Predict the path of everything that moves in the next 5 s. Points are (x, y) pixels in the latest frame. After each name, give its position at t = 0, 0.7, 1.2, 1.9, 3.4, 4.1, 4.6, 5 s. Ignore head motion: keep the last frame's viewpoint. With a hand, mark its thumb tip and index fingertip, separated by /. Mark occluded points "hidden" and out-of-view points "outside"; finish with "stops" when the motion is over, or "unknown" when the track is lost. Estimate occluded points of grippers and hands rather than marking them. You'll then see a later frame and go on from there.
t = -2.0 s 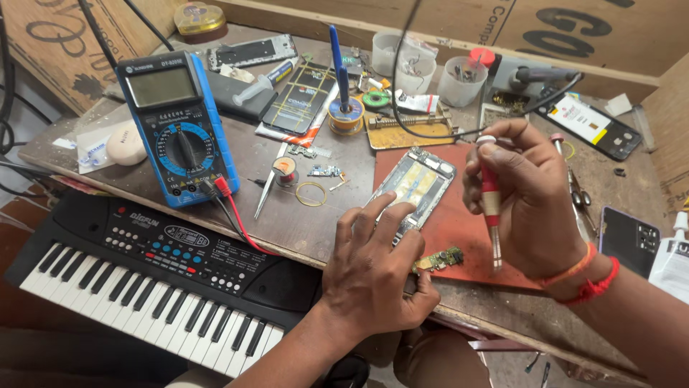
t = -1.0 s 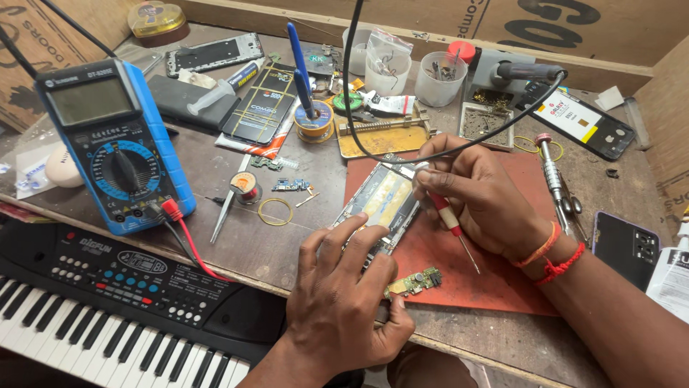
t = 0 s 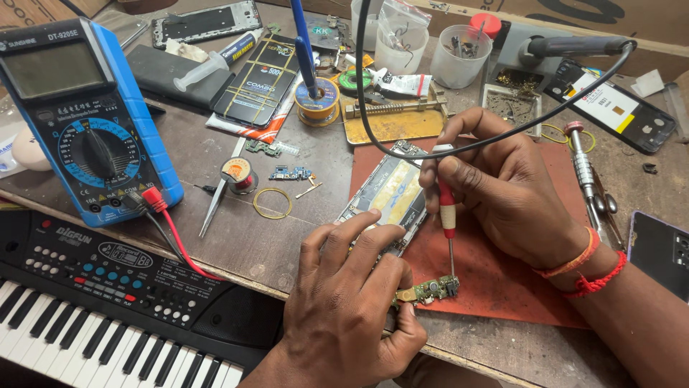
red and cream precision screwdriver: (448, 216) (444, 212) (442, 215) (441, 217) (448, 217) (445, 199) (451, 198) (444, 203)
small green circuit board with gold flex strip: (431, 290) (429, 284) (426, 286) (426, 294) (438, 303) (429, 287) stops
left hand: (401, 307)/(395, 281) (403, 303)/(398, 277) (403, 302)/(396, 278) (405, 304)/(395, 280) (411, 304)/(399, 298) (413, 296)/(408, 280) (413, 298)/(401, 287) (405, 304)/(395, 297)
right hand: (451, 164)/(443, 144) (450, 164)/(452, 143) (445, 167)/(447, 145) (440, 169)/(444, 144) (460, 175)/(456, 140) (462, 155)/(466, 125) (463, 154)/(468, 127) (455, 159)/(464, 133)

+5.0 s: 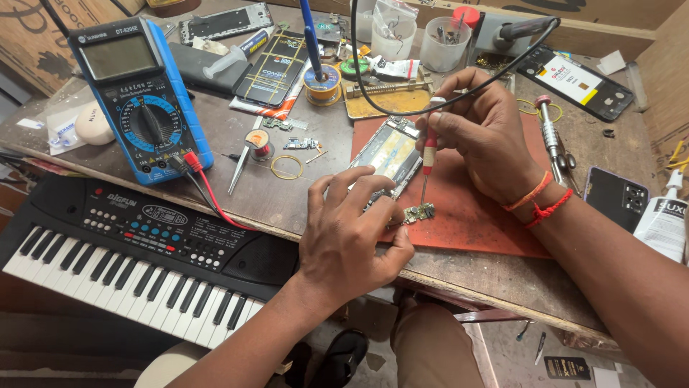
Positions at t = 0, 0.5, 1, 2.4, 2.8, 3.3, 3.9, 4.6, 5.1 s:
red and cream precision screwdriver: (430, 154) (429, 158) (429, 158) (436, 154) (441, 139) (444, 134) (451, 128) (440, 131) (425, 152)
right hand: (436, 117)/(442, 96) (434, 120)/(441, 98) (433, 122)/(439, 100) (439, 118)/(448, 95) (449, 105)/(456, 82) (449, 102)/(462, 80) (445, 97)/(475, 71) (433, 117)/(449, 70) (420, 144)/(425, 95)

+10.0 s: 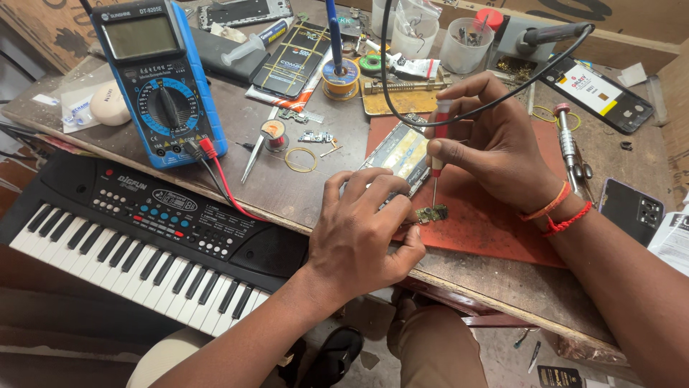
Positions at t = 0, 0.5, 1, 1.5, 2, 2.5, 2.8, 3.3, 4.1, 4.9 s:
red and cream precision screwdriver: (438, 155) (443, 152) (449, 139) (454, 135) (463, 131) (466, 128) (468, 129) (462, 126) (458, 139) (451, 137)
left hand: (412, 230)/(401, 223) (411, 230)/(401, 224) (412, 230)/(402, 224) (413, 228)/(402, 223) (413, 229)/(403, 223) (412, 229)/(402, 223) (414, 228)/(404, 222) (415, 231)/(406, 229) (410, 238)/(402, 231) (410, 229)/(405, 206)
right hand: (435, 148)/(444, 99) (438, 144)/(449, 96) (448, 127)/(459, 85) (447, 122)/(467, 77) (446, 118)/(481, 79) (444, 119)/(474, 74) (446, 119)/(475, 76) (448, 116)/(468, 77) (438, 108)/(454, 79) (442, 105)/(452, 79)

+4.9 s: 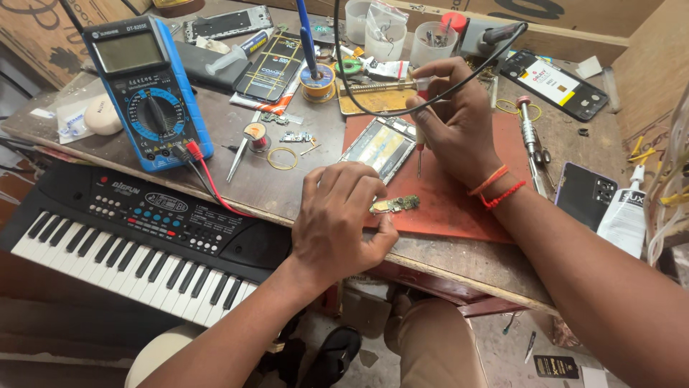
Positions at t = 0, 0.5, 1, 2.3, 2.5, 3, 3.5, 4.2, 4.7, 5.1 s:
red and cream precision screwdriver: (420, 129) (416, 153) (401, 151) (423, 143) (411, 144) (411, 147) (413, 146) (410, 151) (418, 146) (413, 151)
small green circuit board with gold flex strip: (396, 205) (395, 202) (404, 196) stops
left hand: (385, 216)/(378, 193) (400, 237)/(366, 216) (401, 233)/(368, 211) (403, 239)/(389, 200) (403, 238)/(389, 201) (403, 233)/(392, 201) (403, 231)/(392, 201) stops
right hand: (409, 100)/(416, 76) (393, 121)/(397, 105) (388, 126)/(389, 103) (417, 100)/(421, 88) (404, 108)/(410, 91) (405, 112)/(412, 95) (407, 112)/(413, 95) (403, 122)/(412, 107) (417, 110)/(430, 101) (409, 117)/(418, 104)

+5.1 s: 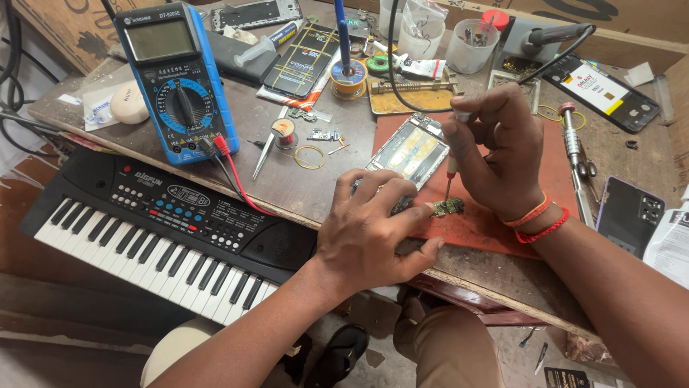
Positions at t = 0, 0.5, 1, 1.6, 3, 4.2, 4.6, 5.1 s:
left hand: (434, 242)/(424, 212) (435, 242)/(425, 209) (434, 243)/(426, 207) (434, 242)/(422, 196) (432, 241)/(422, 206) (440, 239)/(439, 204) (442, 242)/(428, 195) (441, 244)/(428, 195)
right hand: (452, 124)/(464, 110) (452, 119)/(464, 108) (452, 115)/(465, 101) (448, 117)/(462, 100) (447, 119)/(462, 102) (468, 109)/(482, 102) (468, 109)/(484, 103) (458, 115)/(471, 109)

